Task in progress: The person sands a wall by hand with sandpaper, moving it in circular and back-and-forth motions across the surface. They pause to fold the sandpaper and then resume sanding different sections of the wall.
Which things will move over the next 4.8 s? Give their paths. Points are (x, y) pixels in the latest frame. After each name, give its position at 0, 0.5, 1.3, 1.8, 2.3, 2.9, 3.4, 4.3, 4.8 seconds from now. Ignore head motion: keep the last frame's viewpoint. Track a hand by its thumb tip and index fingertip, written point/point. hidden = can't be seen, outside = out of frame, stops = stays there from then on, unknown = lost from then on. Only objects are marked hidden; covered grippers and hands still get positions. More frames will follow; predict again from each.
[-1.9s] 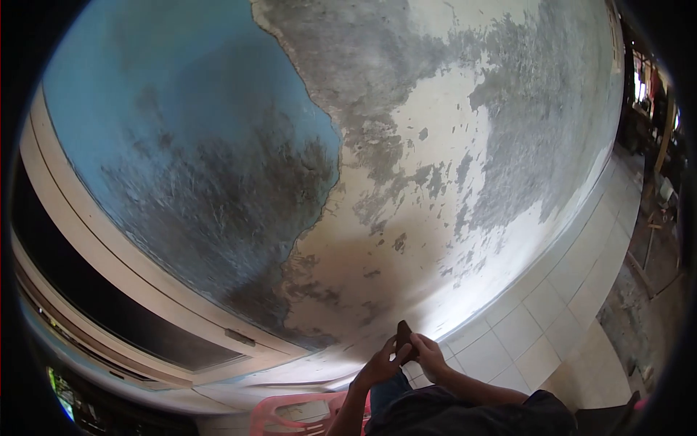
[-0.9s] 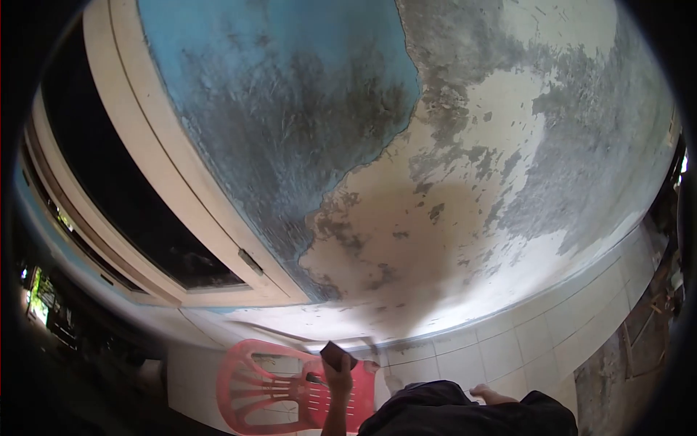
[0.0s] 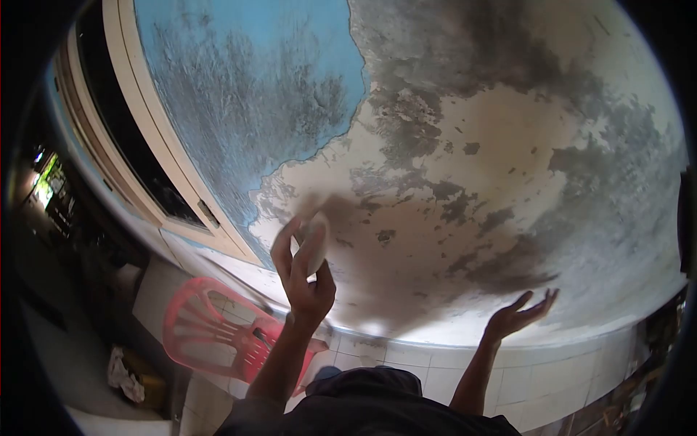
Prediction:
folded sandpaper sheet: (313, 244) (390, 212) (393, 200) (389, 200) (388, 168) (397, 205) (374, 163) (396, 203) (390, 189)
left hand: (315, 254)/(316, 229) (398, 225)/(392, 186) (405, 208)/(373, 168) (401, 209)/(388, 170) (433, 202)/(376, 147) (432, 226)/(409, 180) (397, 185)/(365, 146) (440, 235)/(392, 182) (429, 222)/(383, 169)
right hand: (532, 292)/(554, 291) (540, 271)/(561, 264) stops

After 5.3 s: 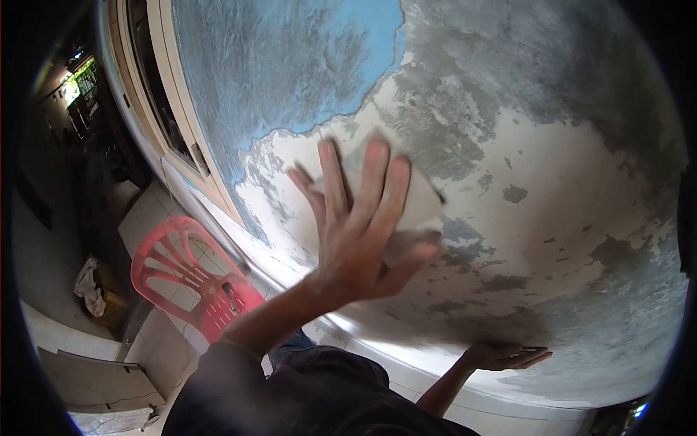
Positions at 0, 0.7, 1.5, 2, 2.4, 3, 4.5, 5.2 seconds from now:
folded sandpaper sheet: (394, 183) (399, 171) (389, 203) (408, 203) (408, 172) (396, 218) (389, 187) (380, 148)
left hand: (429, 245)/(393, 162) (432, 251)/(395, 160) (408, 269)/(406, 186) (425, 262)/(398, 179) (432, 245)/(408, 144) (422, 268)/(387, 189) (410, 230)/(379, 151) (392, 196)/(386, 128)

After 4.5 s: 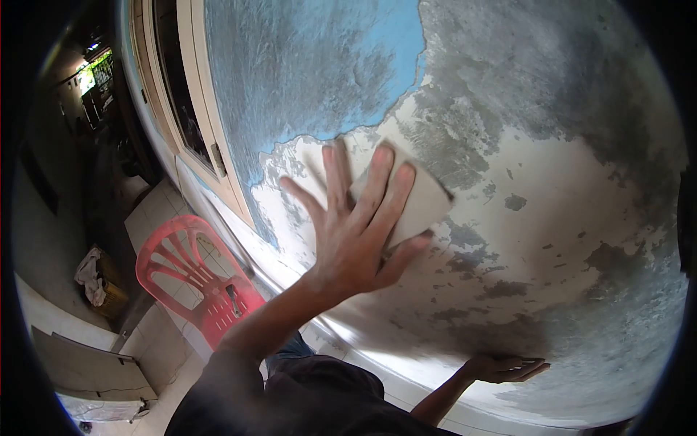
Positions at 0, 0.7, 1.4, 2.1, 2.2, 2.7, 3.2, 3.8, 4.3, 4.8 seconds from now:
folded sandpaper sheet: (403, 194) (397, 158) (372, 185) (393, 163) (385, 179) (383, 160) (399, 143) (382, 158) (398, 156) (375, 195)
left hand: (420, 236)/(395, 161) (405, 202)/(403, 141) (389, 219)/(394, 178) (406, 207)/(414, 162) (409, 225)/(412, 175) (403, 205)/(403, 149) (418, 199)/(423, 137) (395, 199)/(405, 152) (404, 205)/(405, 150) (407, 245)/(397, 179)

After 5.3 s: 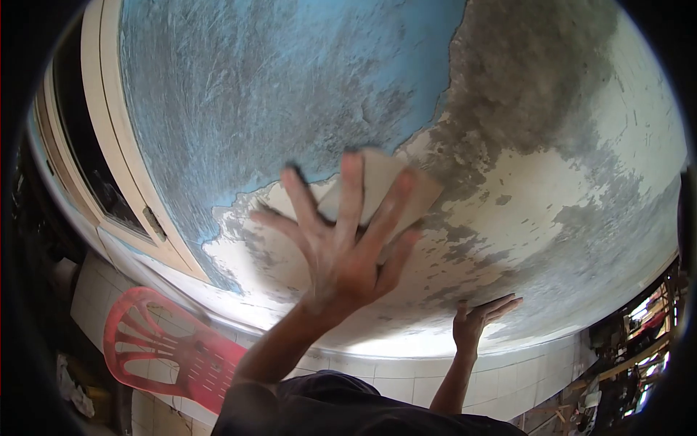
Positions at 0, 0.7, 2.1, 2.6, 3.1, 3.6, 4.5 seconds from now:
folded sandpaper sheet: (381, 189) (386, 169) (393, 153) (399, 149) (380, 184) (407, 150) (389, 169)
left hand: (409, 230)/(404, 179) (426, 221)/(412, 147) (417, 196)/(423, 141) (417, 197)/(423, 142) (407, 222)/(410, 172) (431, 202)/(423, 135) (413, 218)/(411, 151)

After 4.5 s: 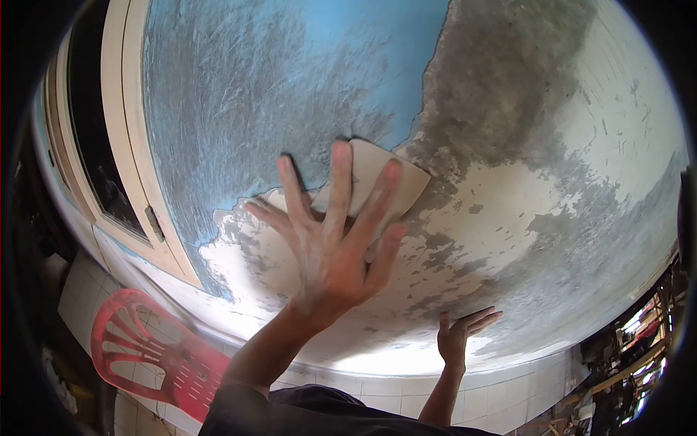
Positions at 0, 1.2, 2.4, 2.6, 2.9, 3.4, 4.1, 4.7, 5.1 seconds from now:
folded sandpaper sheet: (374, 180) (380, 158) (404, 192) (412, 161) (405, 162) (387, 201) (383, 212) (444, 164) (429, 182)
left hand: (394, 223)/(392, 165) (405, 211)/(398, 145) (408, 223)/(411, 171) (419, 209)/(419, 153) (415, 207)/(418, 152) (396, 236)/(400, 190) (395, 242)/(395, 194) (449, 213)/(461, 158) (440, 220)/(441, 162)

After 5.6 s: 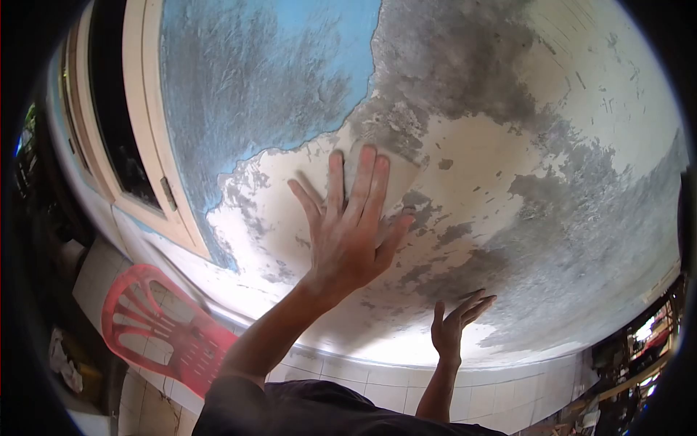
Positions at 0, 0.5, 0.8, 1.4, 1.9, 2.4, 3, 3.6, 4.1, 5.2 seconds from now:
folded sandpaper sheet: (376, 177) (389, 192) (409, 203) (411, 264) (378, 341) (389, 308) (344, 178) (335, 183) (337, 173) (338, 177)
left hand: (406, 218)/(380, 156) (428, 228)/(393, 171) (457, 237)/(416, 182) (418, 289)/(409, 255) (353, 333)/(374, 321) (294, 317)/(299, 312) (258, 283)/(263, 279) (250, 275)/(256, 274) (236, 262)/(244, 264) (231, 326)/(264, 309)
right hand: (440, 302)/(484, 291) (455, 334)/(486, 314) (466, 343)/(499, 324) (461, 367)/(466, 351) (430, 358)/(411, 335) (369, 312)/(388, 286) (322, 193)/(350, 146) (291, 205)/(343, 163) (295, 195)/(348, 155) (288, 196)/(347, 161)

